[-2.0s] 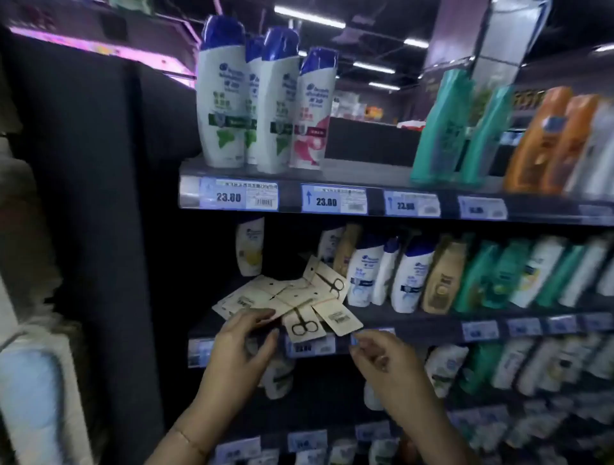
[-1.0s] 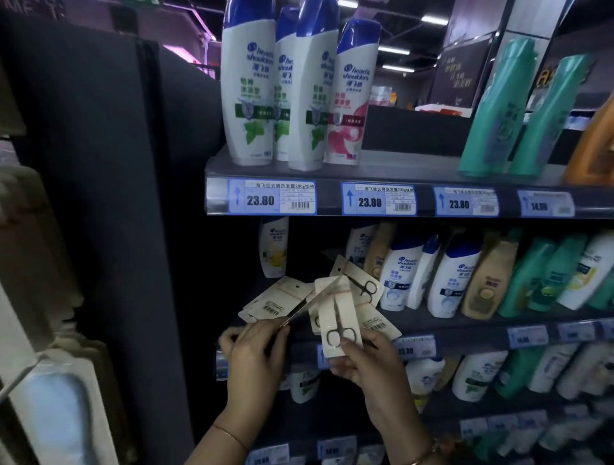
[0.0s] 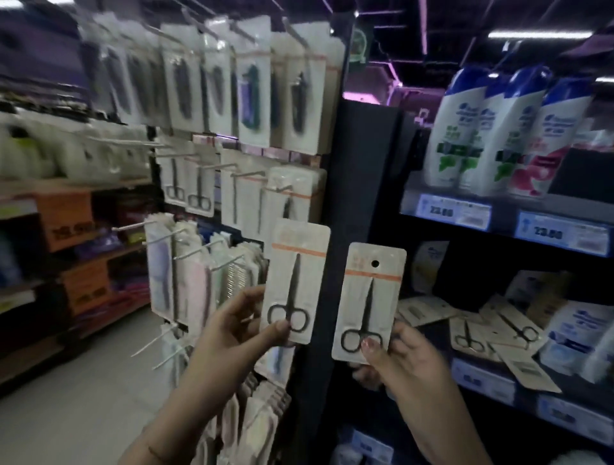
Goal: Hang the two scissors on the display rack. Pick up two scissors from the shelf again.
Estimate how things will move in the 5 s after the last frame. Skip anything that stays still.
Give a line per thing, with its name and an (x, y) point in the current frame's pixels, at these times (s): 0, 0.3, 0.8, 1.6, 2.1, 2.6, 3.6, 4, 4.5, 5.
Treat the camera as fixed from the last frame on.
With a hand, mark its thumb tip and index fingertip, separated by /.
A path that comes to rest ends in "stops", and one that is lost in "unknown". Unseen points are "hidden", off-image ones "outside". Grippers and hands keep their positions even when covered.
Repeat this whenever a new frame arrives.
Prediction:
carded small scissors: (295, 281) (160, 215) (106, 171) (121, 172) (122, 177) (168, 175) stops
carded small scissors: (369, 303) (248, 255) (140, 184) (157, 186) (165, 187) (198, 182) stops
left hand: (286, 328)/(282, 297) (154, 249)/(156, 234) (90, 192)/(94, 186) (97, 190)/(108, 180) (97, 193)/(109, 187) (147, 189)/(153, 187) (137, 211)/(149, 205) (237, 276)/(254, 265) (457, 369)/(450, 354) (468, 340)/(459, 334)
right hand: (361, 342)/(359, 331) (242, 293)/(240, 284) (136, 215)/(136, 210) (152, 215)/(150, 209) (157, 214)/(160, 207) (186, 202)/(196, 203) (177, 230)/(191, 222) (273, 300)/(293, 291) (518, 401)/(524, 390) (515, 380)/(526, 360)

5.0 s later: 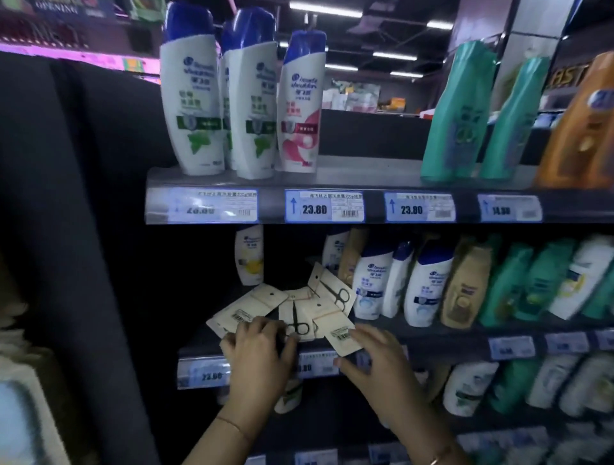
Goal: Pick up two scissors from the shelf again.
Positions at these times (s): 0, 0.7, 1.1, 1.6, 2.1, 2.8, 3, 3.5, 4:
carded small scissors: (296, 319) (297, 315) (297, 315) (297, 315) (299, 308) (322, 293) (308, 303) (127, 340) outside
carded small scissors: (341, 332) (351, 310) (347, 313) (348, 314) (355, 316) (379, 325) (363, 329) (210, 368) outside
left hand: (294, 332)/(286, 327) (303, 317)/(281, 308) (303, 317)/(280, 307) (303, 316)/(282, 308) (303, 315)/(282, 293) (314, 317)/(317, 310) (300, 330)/(299, 329) (106, 395)/(104, 364) unknown
right hand: (336, 357)/(344, 329) (359, 313)/(352, 312) (369, 315)/(358, 319) (370, 315)/(358, 319) (378, 320)/(366, 316) (399, 338)/(389, 338) (380, 350)/(375, 349) (214, 410)/(208, 380) outside

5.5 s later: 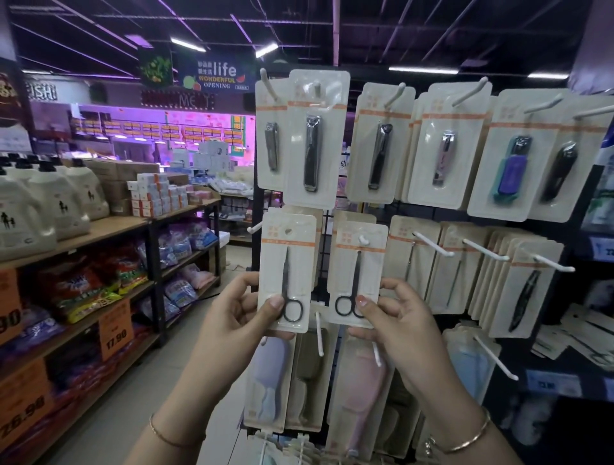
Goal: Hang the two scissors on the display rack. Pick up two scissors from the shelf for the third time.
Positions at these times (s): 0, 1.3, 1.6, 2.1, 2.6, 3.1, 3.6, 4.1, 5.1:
carded small scissors: (286, 271) (299, 246) stops
carded small scissors: (357, 274) (350, 258) stops
carded small scissors: (551, 340) (551, 340) (551, 340) (551, 340) (551, 340) (557, 335) (567, 340) (586, 339) (583, 336)
carded small scissors: (592, 350) (592, 350) (592, 350) (592, 350) (592, 350) (575, 352) (581, 356) (575, 355) (584, 356)
left hand: (280, 298)/(283, 286) (287, 284)/(275, 265) (319, 315)/(315, 297) (567, 409)/(539, 380) outside/(612, 367) (572, 350)/(547, 331) (585, 354)/(553, 329) (606, 349)/(571, 346) (606, 343)/(572, 343)
right hand: (358, 299)/(363, 288) (370, 290)/(377, 268) (410, 333)/(404, 312) (604, 405)/(593, 379) outside outside/(613, 349) (598, 357)/outside (597, 358)/(602, 357) (602, 365)/(604, 359)

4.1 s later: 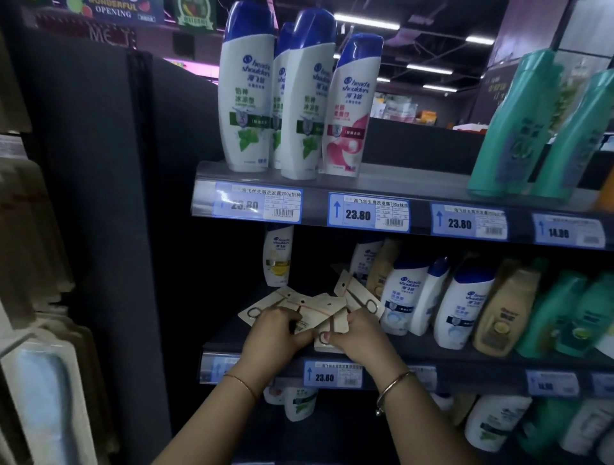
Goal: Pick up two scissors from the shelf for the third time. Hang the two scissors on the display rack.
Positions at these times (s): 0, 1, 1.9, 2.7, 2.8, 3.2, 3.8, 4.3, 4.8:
carded small scissors: (317, 313) (308, 310) (302, 300) (100, 366) outside outside outside outside outside
carded small scissors: (332, 328) (334, 327) (333, 302) (223, 356) (142, 362) outside outside outside outside
left hand: (319, 325)/(298, 321) (314, 319)/(296, 319) (293, 312)/(297, 320) (89, 404)/(94, 400) outside outside outside outside outside
right hand: (317, 335)/(339, 331) (324, 342)/(328, 335) (329, 327)/(332, 311) (224, 403)/(218, 388) (139, 418)/(136, 405) outside outside outside outside

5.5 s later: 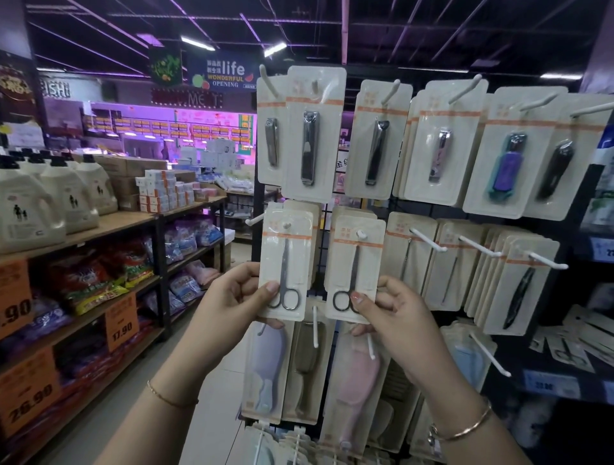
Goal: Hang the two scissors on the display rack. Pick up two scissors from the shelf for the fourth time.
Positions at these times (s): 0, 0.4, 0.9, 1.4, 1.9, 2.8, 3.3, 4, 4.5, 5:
carded small scissors: (286, 265) (297, 248) stops
carded small scissors: (355, 269) (350, 256) stops
carded small scissors: (538, 339) (538, 339) (538, 339) (538, 339) (538, 339) (538, 339) (539, 330) (569, 341) (570, 343) (572, 337)
carded small scissors: (570, 352) (570, 352) (570, 352) (570, 352) (570, 352) (570, 352) (568, 349) (591, 354) (587, 352) (588, 346)
left hand: (275, 286)/(282, 274) (289, 265)/(289, 259) (283, 276)/(276, 267) (356, 324)/(344, 299) outside/(591, 373) (599, 354)/(591, 351) (543, 340)/(528, 332) (581, 356)/(555, 339) (584, 356)/(552, 332) (592, 356)/(571, 331)
right hand: (353, 295)/(354, 292) (350, 279)/(359, 284) (361, 285)/(370, 278) (445, 337)/(443, 319) outside outside (575, 350)/(575, 346) (598, 358)/(611, 366) (596, 362)/(589, 345) (597, 365)/(589, 348)

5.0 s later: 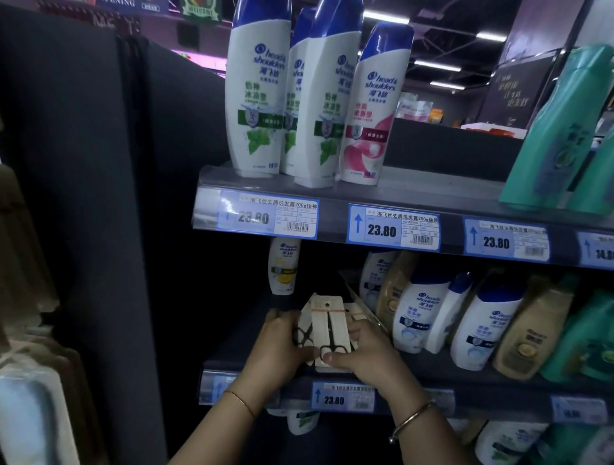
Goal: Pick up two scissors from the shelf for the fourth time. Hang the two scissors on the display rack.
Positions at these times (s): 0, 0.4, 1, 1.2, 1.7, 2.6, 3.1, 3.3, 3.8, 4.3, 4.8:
carded small scissors: (306, 323) (300, 316) (289, 333) (262, 363) outside outside outside outside outside outside outside
carded small scissors: (331, 332) (331, 324) (336, 333) (318, 357) (45, 367) outside outside outside outside outside outside
left hand: (318, 346)/(312, 315) (305, 329)/(299, 298) (302, 371)/(290, 344) (278, 414)/(269, 377) outside outside outside outside outside outside outside
right hand: (316, 359)/(336, 333) (327, 352)/(332, 331) (335, 366)/(333, 354) (318, 401)/(310, 388) outside outside outside outside outside outside outside

